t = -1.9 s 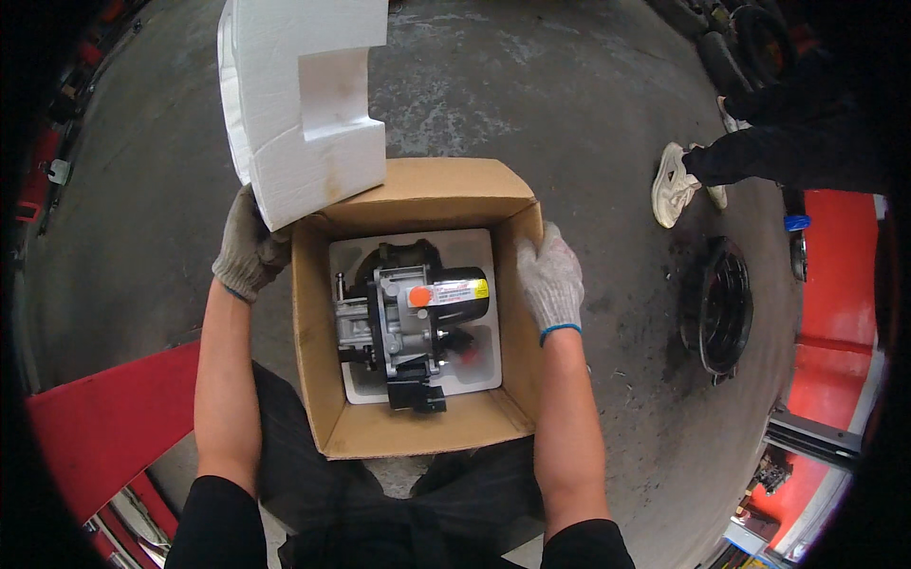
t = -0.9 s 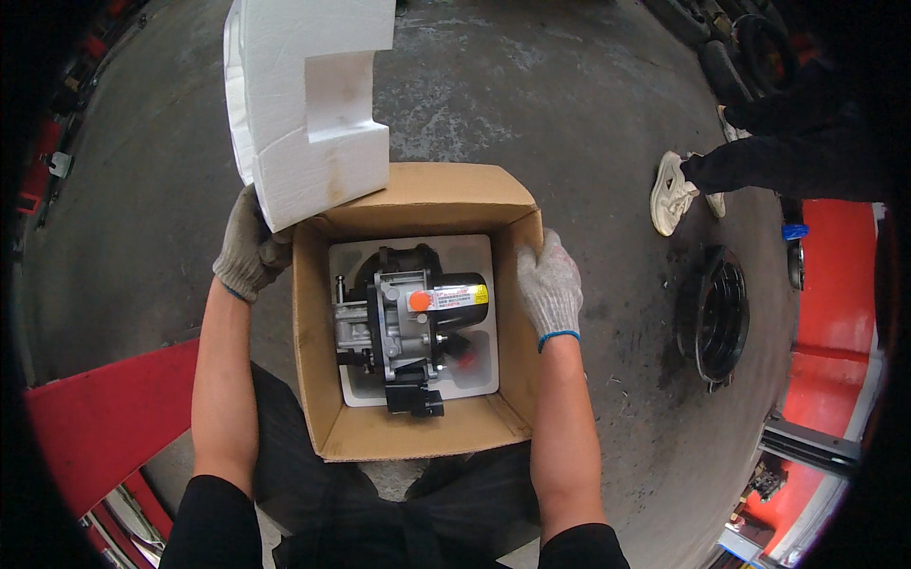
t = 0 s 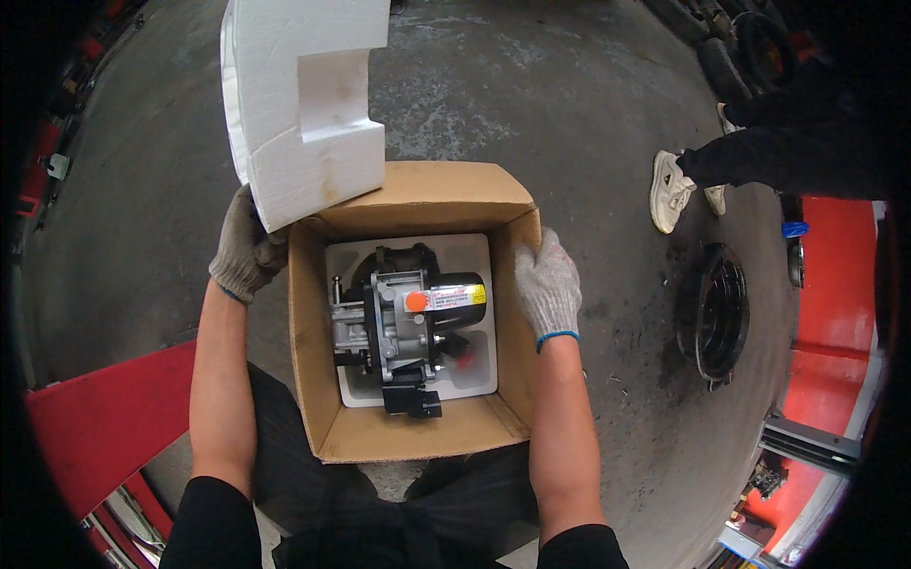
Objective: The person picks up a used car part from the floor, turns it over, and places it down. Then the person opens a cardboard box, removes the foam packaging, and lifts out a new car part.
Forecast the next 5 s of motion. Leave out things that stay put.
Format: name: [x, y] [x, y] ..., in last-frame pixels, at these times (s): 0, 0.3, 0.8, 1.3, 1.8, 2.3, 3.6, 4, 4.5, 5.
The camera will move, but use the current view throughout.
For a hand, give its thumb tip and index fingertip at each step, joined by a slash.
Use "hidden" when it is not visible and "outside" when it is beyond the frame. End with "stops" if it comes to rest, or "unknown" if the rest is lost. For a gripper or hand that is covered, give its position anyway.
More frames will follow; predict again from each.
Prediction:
white foam packaging lid: [299, 108] [302, 110] [303, 113] [301, 112] [302, 111] [256, 102] [237, 139] stops
left hand: [262, 180]/[282, 191] [266, 197]/[279, 183] [265, 182]/[281, 195] [266, 182]/[284, 189] [264, 178]/[283, 190] [260, 176]/[276, 186] [291, 184]/[293, 173] [341, 209]/[314, 176] [326, 187]/[314, 176] [327, 188]/[318, 200]

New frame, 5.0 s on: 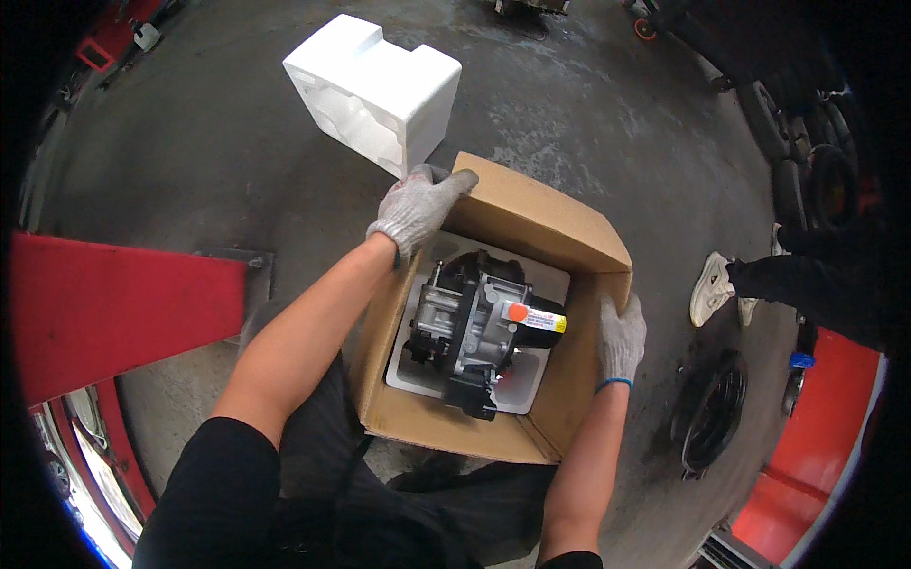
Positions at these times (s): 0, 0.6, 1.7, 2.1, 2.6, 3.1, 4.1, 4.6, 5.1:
left hand: [470, 179]/[442, 183] [463, 173]/[444, 182] [481, 190]/[461, 140] [482, 334]/[505, 263] [477, 322]/[495, 260] [474, 322]/[491, 259] [495, 263]/[452, 246] [472, 279]/[422, 249] [500, 279]/[454, 249]
right hand: [607, 295]/[622, 293] [604, 292]/[616, 295] [609, 289]/[630, 278] [623, 286]/[648, 269] [544, 303]/[546, 284] [551, 306]/[551, 295] [545, 286]/[531, 294] [548, 288]/[534, 293] [557, 294]/[541, 294]

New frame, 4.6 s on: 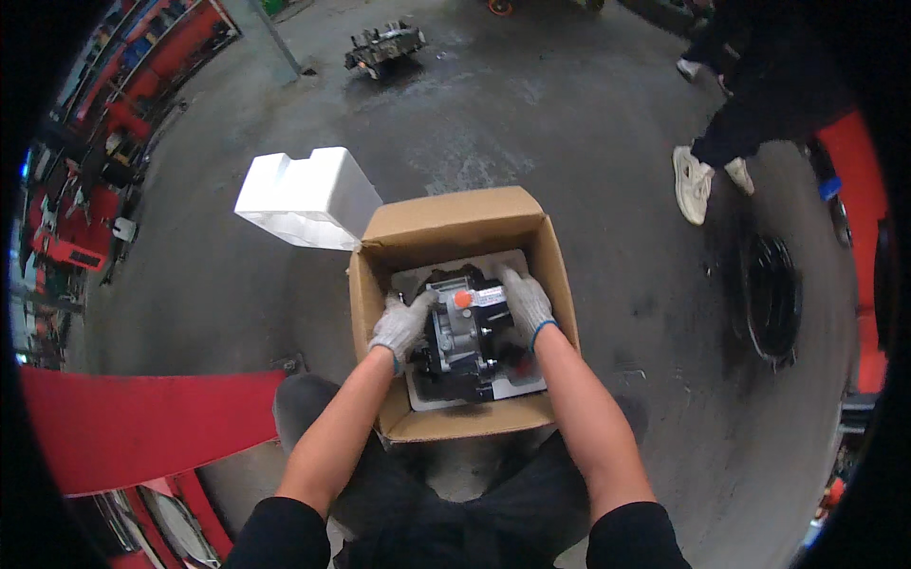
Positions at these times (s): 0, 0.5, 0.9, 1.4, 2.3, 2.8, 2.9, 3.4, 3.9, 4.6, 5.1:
white foam packaging lid: [306, 198] [306, 198] [276, 207] [287, 224] [295, 270] stops
silver and black car part with orange cap: [463, 330] [471, 329] [469, 332] [477, 329] [472, 325] [463, 326] [467, 343] [459, 347] [453, 341] [445, 338] [441, 340]
left hand: [434, 295]/[395, 294] [448, 282]/[415, 280] [304, 191]/[310, 205] [339, 269]/[330, 249] [429, 297]/[428, 313] [424, 310]/[406, 312] [420, 316]/[403, 307] [414, 320]/[394, 296] [408, 323]/[393, 311] [398, 309]/[385, 296] [390, 312]/[374, 298]
right hand: [506, 269]/[508, 282] [528, 271]/[519, 279] [525, 278]/[513, 287] [537, 277]/[524, 285] [528, 275]/[523, 285] [527, 269]/[519, 276] [536, 273]/[533, 275] [548, 280]/[547, 267] [538, 284]/[546, 278] [521, 284]/[537, 270] [524, 284]/[538, 274]

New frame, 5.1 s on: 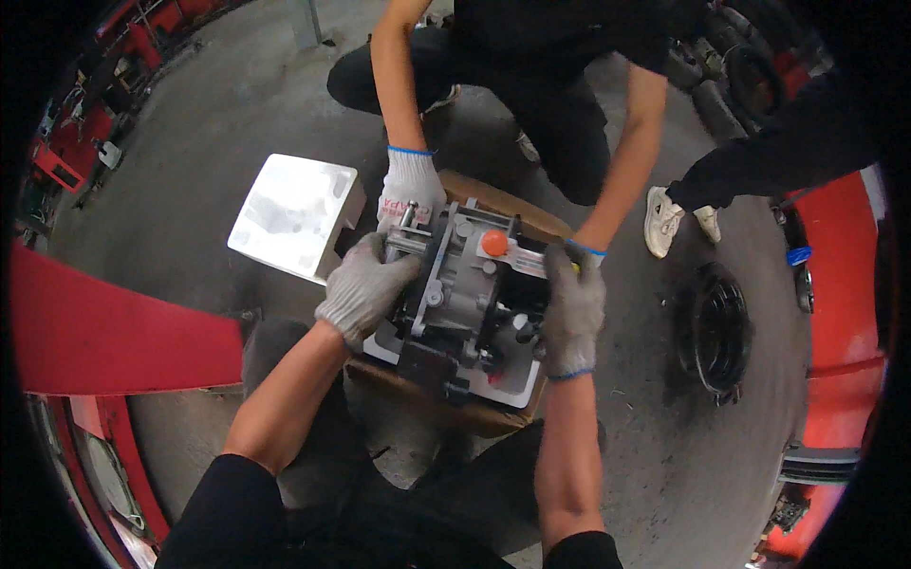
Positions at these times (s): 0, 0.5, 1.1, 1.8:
silver and black car part with orange cap: [464, 292] [482, 279] [260, 173] [308, 187]
left hand: [411, 259]/[387, 249] [421, 231]/[396, 218] [180, 121]/[203, 128] [259, 163]/[249, 160]
right hand: [554, 247]/[558, 247] [596, 235]/[597, 228] [395, 69]/[404, 73] [360, 149]/[361, 152]

